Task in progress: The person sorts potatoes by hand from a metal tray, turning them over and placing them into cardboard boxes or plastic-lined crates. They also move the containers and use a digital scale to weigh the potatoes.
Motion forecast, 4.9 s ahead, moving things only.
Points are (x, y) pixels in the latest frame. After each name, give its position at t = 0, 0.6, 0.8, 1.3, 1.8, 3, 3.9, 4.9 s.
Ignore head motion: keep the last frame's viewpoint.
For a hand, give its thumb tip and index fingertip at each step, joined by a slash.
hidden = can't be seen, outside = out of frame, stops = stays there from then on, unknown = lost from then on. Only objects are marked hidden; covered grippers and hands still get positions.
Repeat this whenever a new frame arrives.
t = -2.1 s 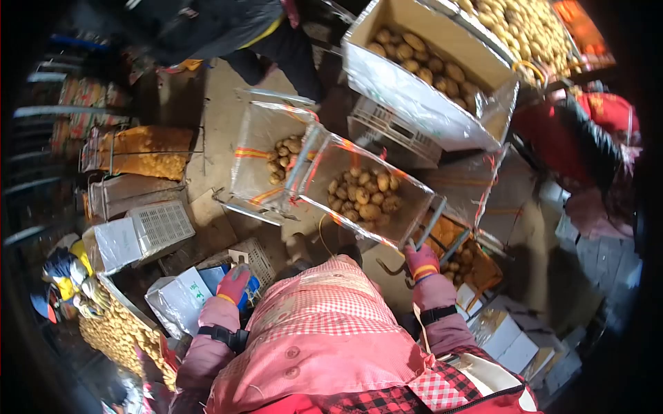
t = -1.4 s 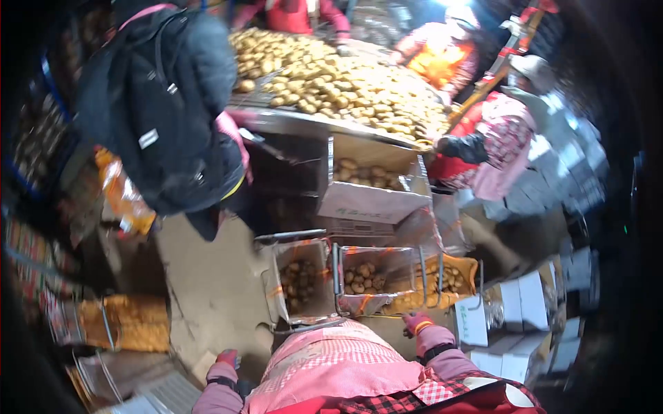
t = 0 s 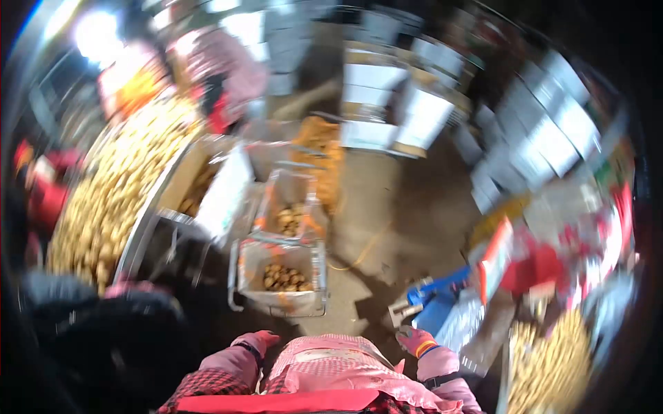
mud-patched oval potato: hidden hidden hidden hidden outside (518, 403) (540, 386) (516, 397)
left hand: (282, 338)/(280, 341) (440, 375)/(439, 369) (464, 379)/(465, 375) (443, 345)/(438, 346) (484, 378)/(478, 378) (527, 395)/(518, 402) (544, 386)/(538, 385) (526, 394)/(517, 396)
right hand: (396, 335)/(403, 330) outside outside outside outside (514, 403)/(521, 398) (531, 395)/(524, 396) (506, 402)/(518, 392)

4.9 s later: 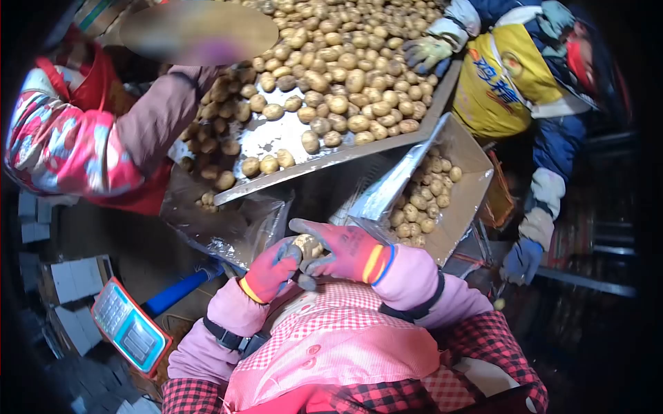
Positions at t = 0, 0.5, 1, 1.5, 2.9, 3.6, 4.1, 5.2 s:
mud-patched oval potato: (307, 247) (398, 208) (379, 200) hidden hidden hidden hidden hidden
small oblong yellow potato: hidden hidden hidden hidden (398, 86) (270, 119) (278, 157) hidden
left hand: (294, 257)/(309, 234) (335, 223)/(336, 201) (333, 237)/(330, 211) (252, 264)/(251, 255) (289, 165)/(293, 141) (243, 146)/(253, 138) (260, 155)/(280, 157) (294, 130)/(296, 155)
right hand: (315, 270)/(300, 221) (430, 203)/(388, 192) (384, 180)/(372, 190) (332, 128)/(346, 92) (391, 80)/(383, 67) (275, 109)/(272, 113) (277, 168)/(279, 151) (278, 110)/(271, 90)

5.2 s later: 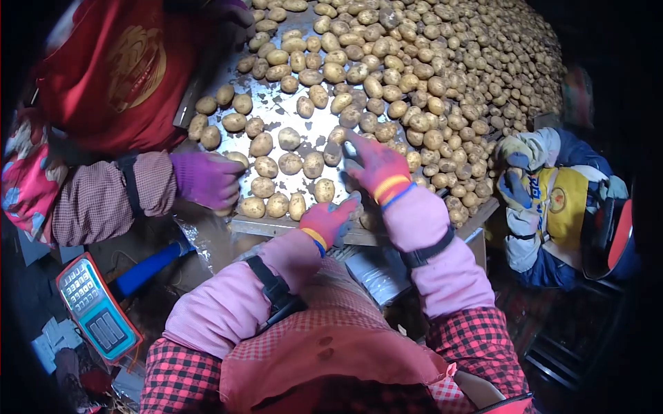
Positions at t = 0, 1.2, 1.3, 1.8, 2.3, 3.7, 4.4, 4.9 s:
small yellow potato: hidden hidden hidden (415, 160) (502, 267) hidden hidden hidden
left hand: (355, 203)/(337, 213) (370, 240)/(374, 245) (347, 204)/(358, 210) (280, 221)/(301, 224) (368, 250)/(375, 231) (310, 206)/(311, 170) stops
right hand: (349, 170)/(351, 137) (381, 271)/(393, 256) (394, 261)/(408, 240) (381, 179)/(383, 167) (511, 265)/(501, 253) (451, 117)/(469, 105) (452, 175)/(465, 166) (446, 134)/(449, 124)

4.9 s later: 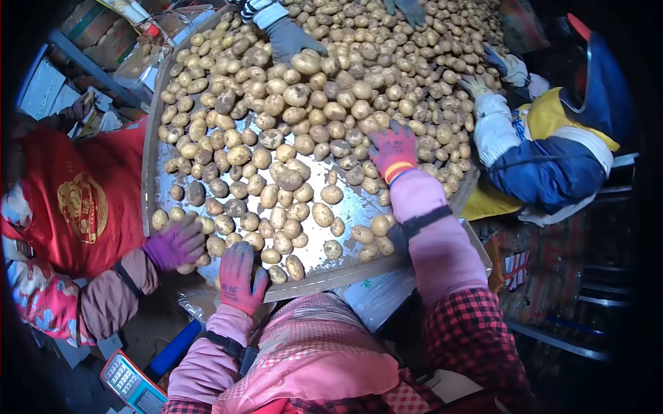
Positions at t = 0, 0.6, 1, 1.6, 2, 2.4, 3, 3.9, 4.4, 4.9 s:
small tan potato: hidden hidden (368, 141) (466, 297) (518, 397) hidden hidden hidden hidden hidden
round pale potato: hidden hidden hidden (357, 282) (372, 300) (384, 343) hidden hidden hidden hidden
left hand: (261, 275)/(249, 247) (259, 273)/(247, 247) (257, 275)/(247, 250) (352, 263)/(377, 278) (375, 283)/(392, 297) (384, 337)/(389, 326) (278, 313)/(297, 309) (224, 304)/(247, 303) (224, 300)/(246, 300) (222, 304)/(239, 293)
right hand: (375, 147)/(374, 135) (369, 157)/(369, 136) (372, 150)/(371, 139) (454, 304)/(465, 285) (509, 389)/(523, 386) (390, 353)/(422, 324) (460, 376)/(473, 376) (364, 285)/(367, 266) stops

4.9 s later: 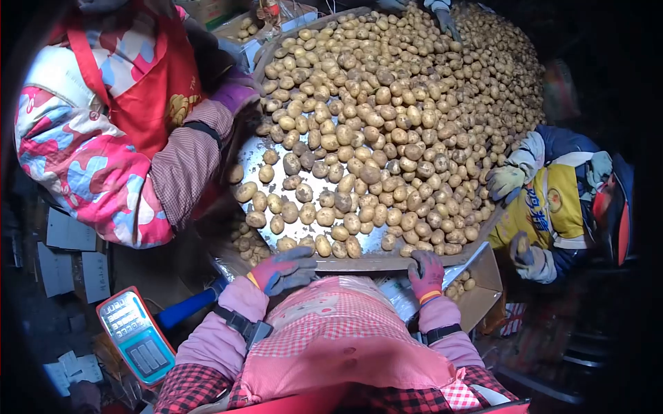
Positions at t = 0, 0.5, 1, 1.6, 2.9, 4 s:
large dusty potato: hidden hidden (302, 203) (348, 245) hidden hidden
mud-caked potato: (343, 201) (343, 201) (343, 201) (382, 235) (424, 281) (403, 296)
left hand: (293, 257)/(308, 253) (304, 172)/(286, 146) (311, 172)/(312, 170) (336, 220)/(364, 221) (422, 279)/(431, 273) (409, 283)/(402, 303)
right hand: (411, 268)/(415, 255) (410, 269)/(418, 253) (392, 226)/(400, 201) (372, 252)/(387, 215) (437, 301)/(459, 274) (390, 308)/(400, 276)

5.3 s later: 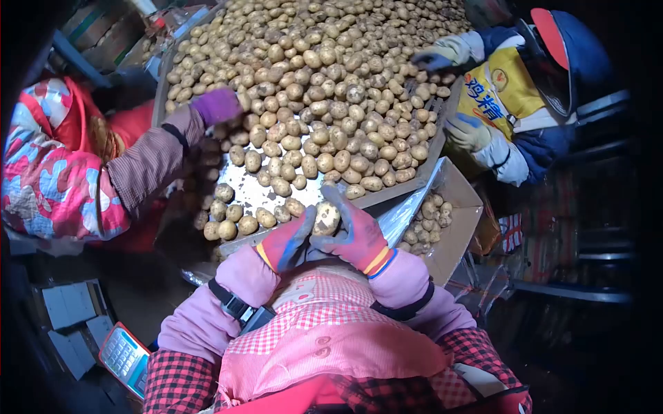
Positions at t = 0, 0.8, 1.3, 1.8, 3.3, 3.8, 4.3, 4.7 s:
mud-caked potato: (326, 217) (560, 300) (355, 142) (219, 114) (493, 288) hidden hidden hidden
left hand: (309, 202)/(343, 218) (327, 210)/(335, 226) (246, 229)/(270, 235) (184, 279)/(204, 270) (310, 200)/(317, 212) (310, 198)/(316, 211) (303, 196)/(312, 210) (302, 195)/(312, 210)
right hand: (318, 244)/(331, 188) (548, 296)/(571, 287) (344, 164)/(357, 124) (208, 130)/(221, 103) (484, 291)/(492, 283) (443, 218)/(458, 212) (417, 246)/(425, 242) (429, 245)/(430, 228)

